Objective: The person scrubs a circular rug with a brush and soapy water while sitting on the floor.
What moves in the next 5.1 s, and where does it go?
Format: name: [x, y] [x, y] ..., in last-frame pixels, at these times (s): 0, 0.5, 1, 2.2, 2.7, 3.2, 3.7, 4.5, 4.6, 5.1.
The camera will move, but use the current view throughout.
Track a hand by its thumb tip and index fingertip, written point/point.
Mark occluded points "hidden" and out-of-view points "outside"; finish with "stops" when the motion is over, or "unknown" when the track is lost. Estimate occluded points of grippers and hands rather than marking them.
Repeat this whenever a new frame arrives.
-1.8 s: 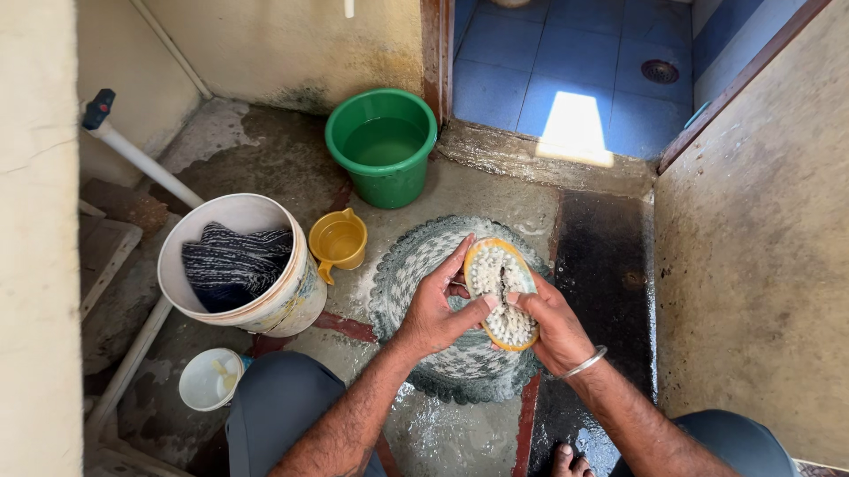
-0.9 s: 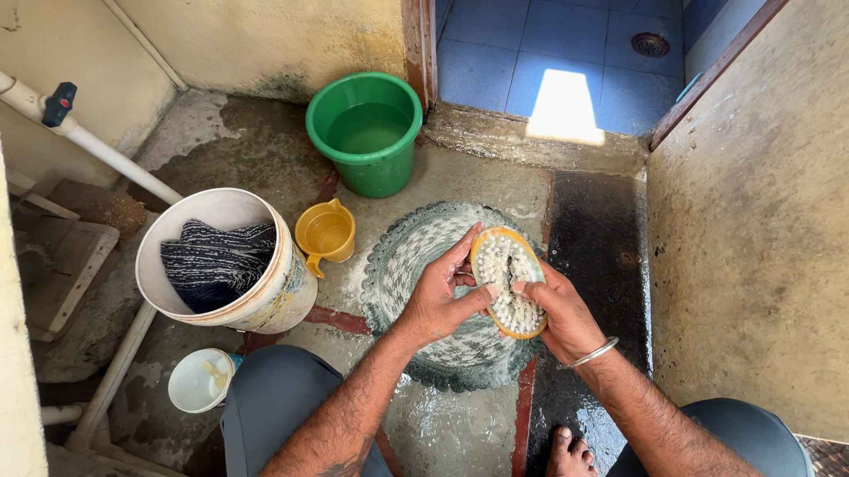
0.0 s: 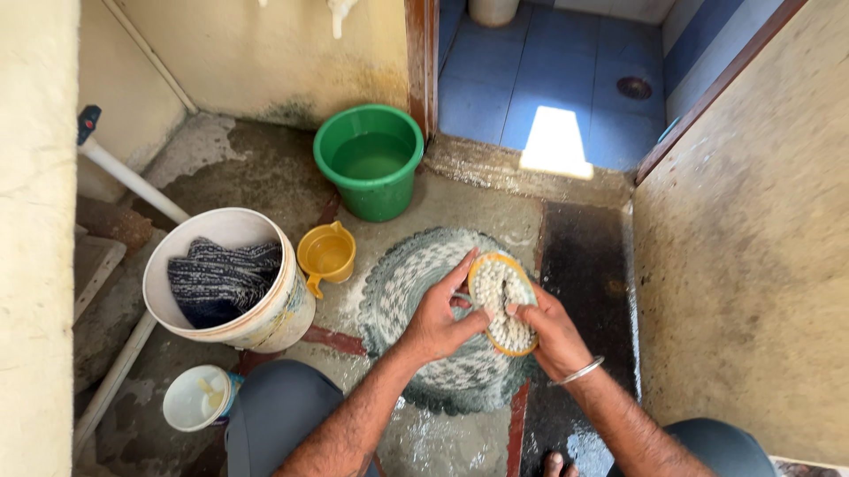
oval yellow scrub brush: [504, 305] [510, 313] [532, 299] [608, 252] [662, 248] [625, 249] [540, 293] [489, 315] [492, 319] [514, 341]
round green braided rug: [451, 319] [451, 319] [447, 306] [481, 244] [468, 323] [461, 330] [460, 337] stops
small white and blue detergent tub: [202, 399] [202, 399] [202, 399] [202, 399] [202, 399] [202, 399] [202, 399] [209, 386] [210, 385] [247, 376]
small pale yellow scoop: [211, 395] [211, 395] [211, 395] [211, 395] [211, 395] [211, 395] [211, 395] [211, 390] [212, 387] [250, 376]
left hand: [490, 316]/[474, 249] [479, 312]/[467, 268] [399, 338]/[378, 350] [475, 182]/[486, 156] [451, 394]/[477, 387] [450, 426]/[444, 409] [357, 334]/[353, 328] [254, 383]/[247, 387] [247, 380]/[239, 386] [261, 386]/[247, 390]
right hand: [514, 309]/[502, 282] [518, 312]/[507, 290] [536, 294]/[528, 285] [616, 244]/[600, 237] [671, 246]/[659, 232] [628, 252]/[621, 231] [550, 280]/[542, 272] [491, 303]/[489, 299] [494, 305]/[492, 301] [516, 330]/[516, 332]

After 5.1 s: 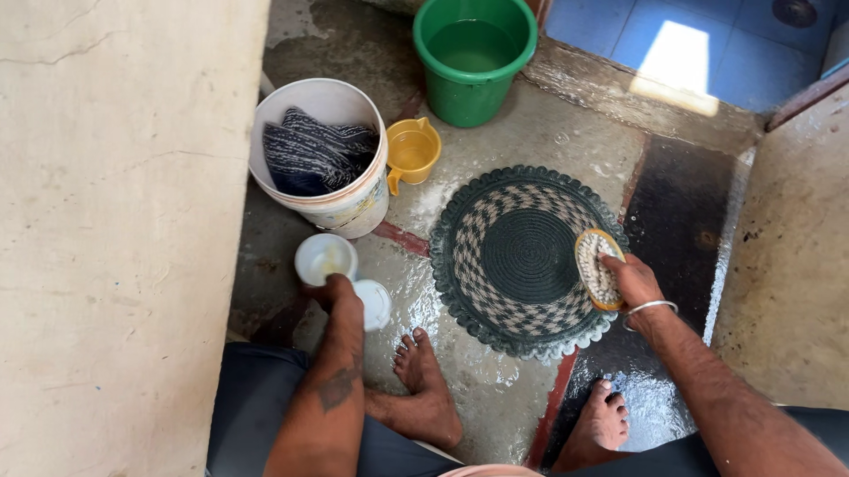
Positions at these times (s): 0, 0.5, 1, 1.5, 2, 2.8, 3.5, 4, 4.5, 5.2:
oval yellow scrub brush: [601, 269] [585, 335] [584, 344] stops
small white and blue detergent tub: [326, 262] [451, 274] [552, 275] [607, 292] [617, 297] [609, 295] [606, 287] [580, 246] [517, 190] [490, 169]
small pale yellow scoop: [328, 264] [457, 278] [533, 275] [575, 281] hidden hidden hidden [609, 224] [692, 196] [639, 192]
left hand: [330, 278]/[315, 280] [415, 269]/[413, 242] [496, 253]/[499, 219] [552, 270]/[549, 239] [557, 281]/[553, 250] [553, 279]/[551, 250] [553, 272]/[549, 240] [533, 235]/[521, 204] [470, 179]/[462, 151] [446, 160]/[433, 132]
right hand: [607, 257]/[602, 261] [587, 326]/[584, 326] [586, 260]/[587, 250] [559, 291]/[574, 288] [567, 306]/[573, 294] [556, 293]/[556, 285] [548, 275]/[542, 267] [620, 234]/[615, 220] [693, 207]/[696, 196] [654, 200]/[647, 188]

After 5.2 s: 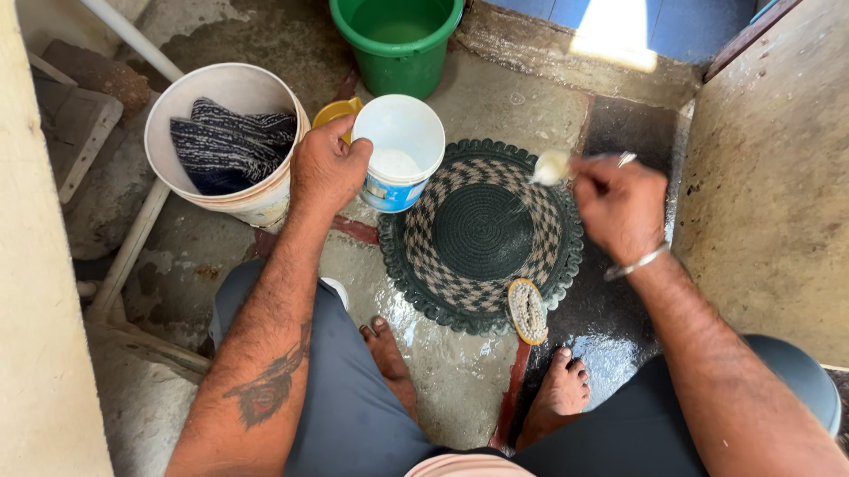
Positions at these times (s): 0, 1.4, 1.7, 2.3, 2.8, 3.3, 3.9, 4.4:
small white and blue detergent tub: [397, 151] [427, 192] [454, 210] [486, 239] [408, 196] [418, 217] [445, 230] [407, 198]
small pale yellow scoop: [553, 167] [543, 164] [508, 192] [481, 228] [512, 216] [498, 194] [477, 192] [487, 182]
left hand: [364, 143]/[351, 114] [404, 179]/[396, 150] [431, 199]/[431, 166] [469, 225]/[471, 192] [388, 192]/[376, 162] [397, 210]/[397, 182] [421, 216]/[418, 187] [378, 187]/[375, 165]
right hand: [580, 174]/[573, 162] [574, 166]/[567, 157] [534, 196]/[531, 177] [496, 234]/[493, 221] [541, 222]/[540, 202] [525, 209]/[525, 195] [504, 212]/[501, 205] [511, 198]/[510, 188]

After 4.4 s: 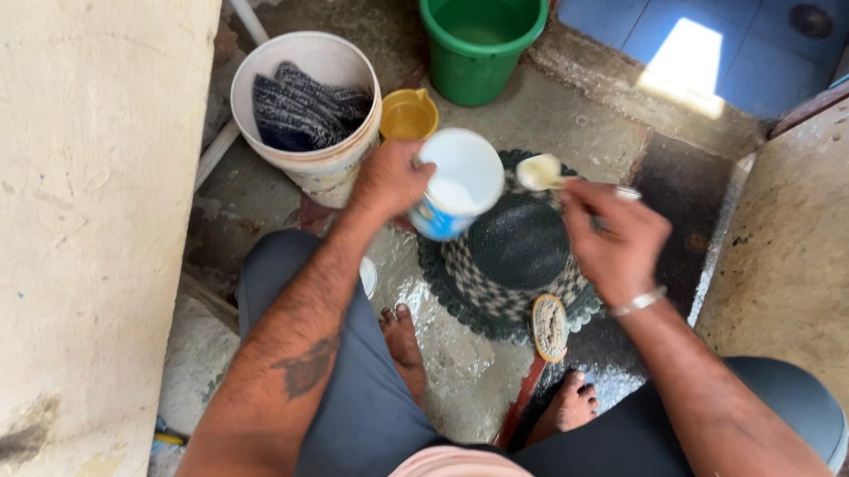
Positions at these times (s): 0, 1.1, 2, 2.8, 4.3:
small white and blue detergent tub: [456, 182] [433, 173] [463, 230] [375, 212] [277, 213]
small pale yellow scoop: [541, 174] [677, 194] [507, 194] [382, 209] [284, 212]
left hand: [432, 167]/[430, 147] [410, 158]/[406, 128] [442, 211]/[442, 185] [347, 222]/[343, 203] [386, 150]/[396, 151]
right hand: [562, 192]/[562, 182] [699, 213]/[696, 214] [542, 236]/[528, 223] [509, 241]/[510, 222] [540, 278]/[539, 264]

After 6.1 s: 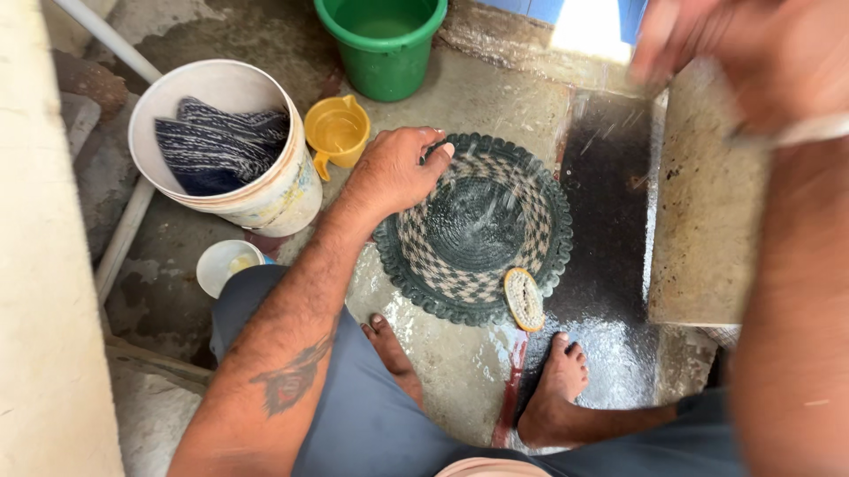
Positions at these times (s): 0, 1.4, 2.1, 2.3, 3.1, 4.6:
oval yellow scrub brush: [523, 299] [489, 309] [473, 319] [472, 314] [488, 311] [509, 205]
left hand: [447, 151]/[437, 137] [448, 169]/[430, 143] [440, 197]/[426, 168] [434, 201]/[420, 175] [456, 218]/[444, 185] [440, 270]/[404, 214]

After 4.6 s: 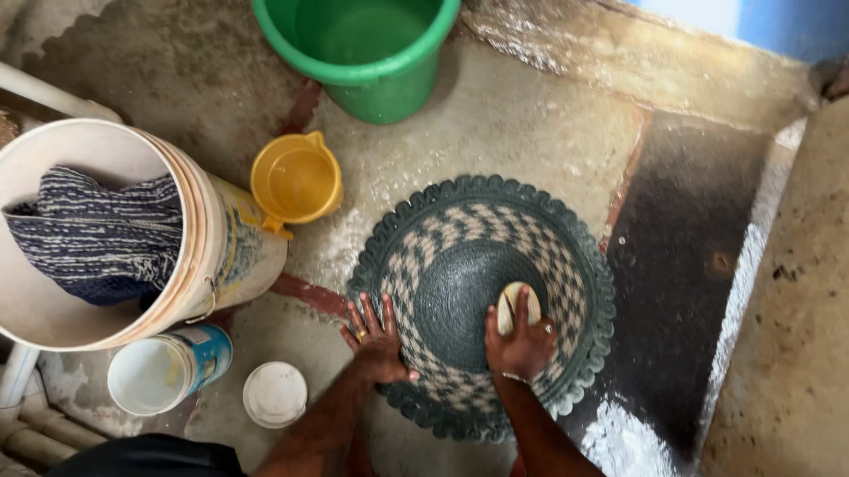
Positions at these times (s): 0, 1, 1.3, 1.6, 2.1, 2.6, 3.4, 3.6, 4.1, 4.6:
oval yellow scrub brush: [517, 311] [474, 270] [407, 311] [501, 228] [480, 227] [454, 240] [471, 221] [397, 311] [451, 245] [453, 229]
left hand: [416, 375]/[381, 292] [410, 403]/[353, 331] [411, 398]/[355, 328] [412, 398]/[356, 329] [413, 401]/[356, 331] [414, 399]/[355, 332] [413, 398]/[357, 330] [414, 399]/[357, 331] stops
right hand: [490, 308]/[523, 283] [466, 283]/[476, 269] [419, 313]/[429, 290] [463, 246]/[481, 238] [442, 251]/[460, 235] [434, 259]/[451, 252] [447, 237]/[481, 227] [404, 301]/[407, 281] [436, 263]/[464, 243] [438, 261]/[451, 247]

